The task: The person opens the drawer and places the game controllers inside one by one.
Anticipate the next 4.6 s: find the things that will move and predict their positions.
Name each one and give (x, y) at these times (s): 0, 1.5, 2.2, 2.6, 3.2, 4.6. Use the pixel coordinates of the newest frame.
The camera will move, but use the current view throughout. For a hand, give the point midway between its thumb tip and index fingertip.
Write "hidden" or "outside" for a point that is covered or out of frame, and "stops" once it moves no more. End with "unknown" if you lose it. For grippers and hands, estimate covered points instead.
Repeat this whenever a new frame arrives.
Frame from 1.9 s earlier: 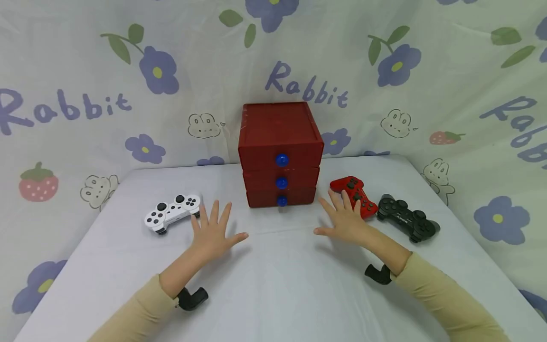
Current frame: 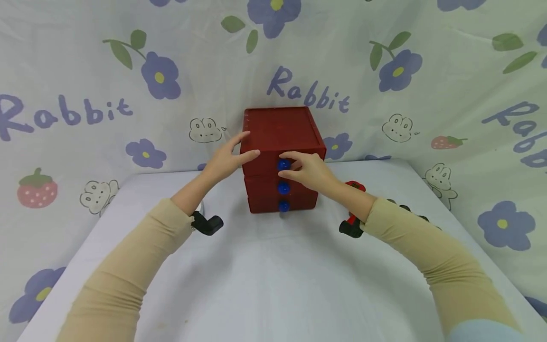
red drawer with blue knob: (284, 161) (285, 176) (288, 192) (291, 203) (292, 221) (293, 222)
right hand: (271, 166) (271, 183) (274, 204) (277, 216) (278, 234) (353, 167)

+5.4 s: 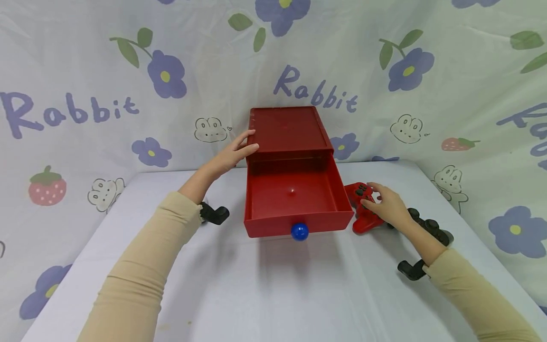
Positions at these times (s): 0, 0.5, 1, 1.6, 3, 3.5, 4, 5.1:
red game controller: (365, 203) (365, 203) (363, 203) (361, 203) (371, 184) (378, 175) (383, 167) (381, 143)
right hand: (358, 193) (357, 199) (355, 203) (350, 203) (361, 183) (368, 172) (374, 163) (372, 138)

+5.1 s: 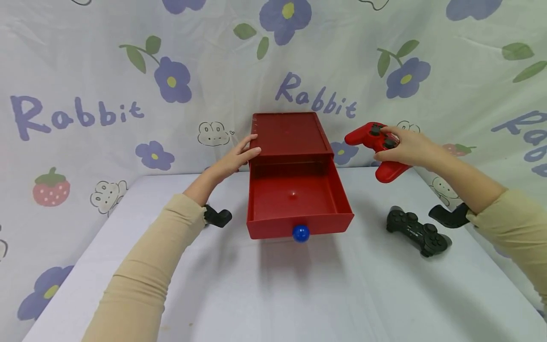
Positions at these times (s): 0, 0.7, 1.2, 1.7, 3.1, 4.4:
red game controller: (379, 144) (366, 131) (352, 134) (335, 143) (294, 186) (290, 192)
right hand: (370, 142) (356, 130) (342, 132) (326, 145) (289, 189) (285, 194)

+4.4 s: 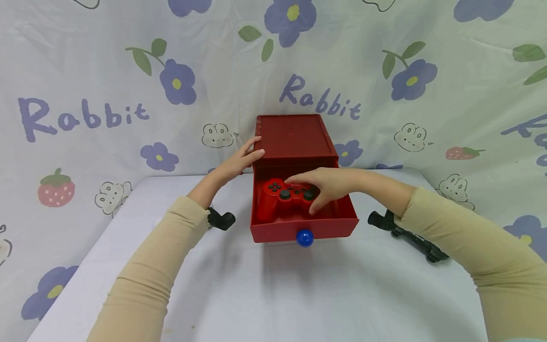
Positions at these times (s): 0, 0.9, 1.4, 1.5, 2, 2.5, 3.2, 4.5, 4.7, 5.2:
red drawer with blue knob: (303, 230) (303, 230) (303, 230) (303, 230) (303, 230) (305, 227) (306, 221) (301, 199) (302, 193) (300, 183)
right hand: (289, 197) (308, 210) (306, 237) (304, 242) (294, 247) (293, 242) (293, 234) (288, 207) (289, 200) (287, 188)

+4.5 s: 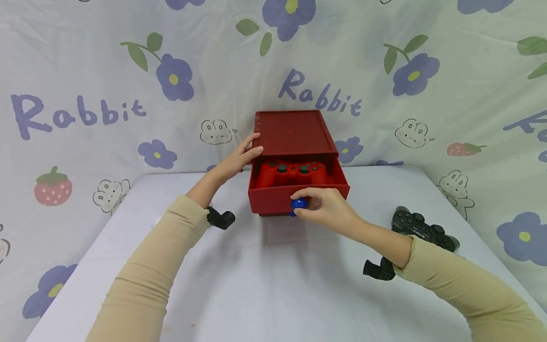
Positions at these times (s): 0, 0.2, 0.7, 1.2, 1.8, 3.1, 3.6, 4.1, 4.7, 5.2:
red drawer with blue knob: (298, 199) (300, 192) (298, 182) (297, 176) (296, 170) stops
right hand: (284, 207) (286, 200) (285, 188) (284, 182) (282, 175) (291, 181) (290, 193) (285, 196) (279, 197) (280, 200)

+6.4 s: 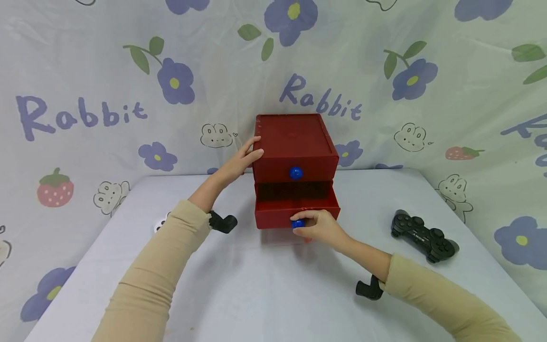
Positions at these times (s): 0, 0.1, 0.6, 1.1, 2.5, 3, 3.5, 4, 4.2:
red drawer with blue knob: (297, 218) (297, 219) (299, 230) (302, 240) (303, 262) stops
right hand: (283, 227) (284, 229) (285, 241) (287, 252) (290, 277) (327, 252) (371, 212) (405, 194) (408, 196)

